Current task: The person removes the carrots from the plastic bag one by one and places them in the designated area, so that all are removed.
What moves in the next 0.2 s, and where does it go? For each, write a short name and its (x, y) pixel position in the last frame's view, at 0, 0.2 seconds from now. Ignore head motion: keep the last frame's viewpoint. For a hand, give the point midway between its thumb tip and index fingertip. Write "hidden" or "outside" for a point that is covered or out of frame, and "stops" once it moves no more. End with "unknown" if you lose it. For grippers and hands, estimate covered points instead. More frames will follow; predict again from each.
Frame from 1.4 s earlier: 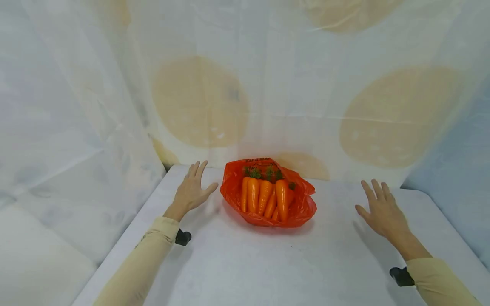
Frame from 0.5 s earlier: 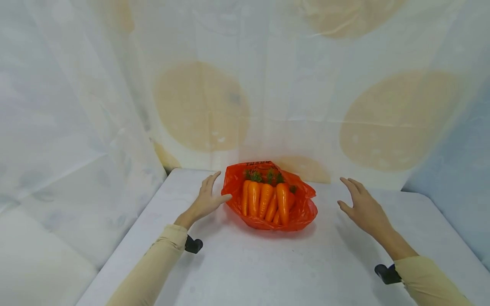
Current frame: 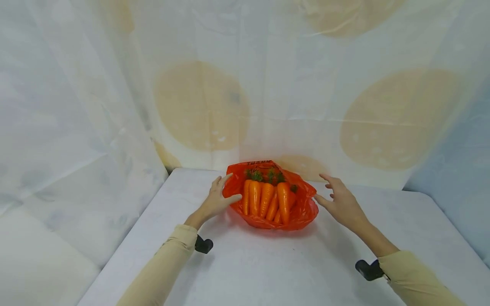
right hand: (317, 186) (305, 188)

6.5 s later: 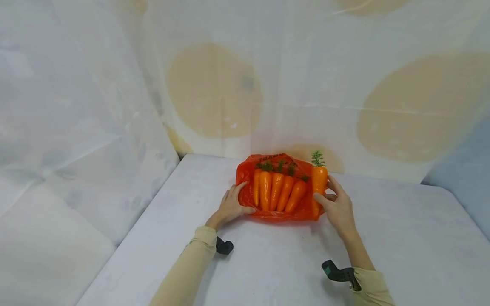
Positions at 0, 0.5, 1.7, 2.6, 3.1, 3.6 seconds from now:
orange carrot with green top: (318, 189) (337, 194) (340, 210) stops
right hand: (322, 183) (342, 187) (343, 206) (345, 207) (349, 200) (341, 189)

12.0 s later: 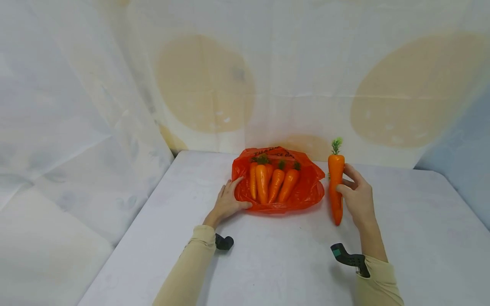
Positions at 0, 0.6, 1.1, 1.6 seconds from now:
orange carrot with light green top: (336, 176) (354, 191) (352, 200) (350, 200)
right hand: (342, 172) (359, 184) (359, 195) (358, 197)

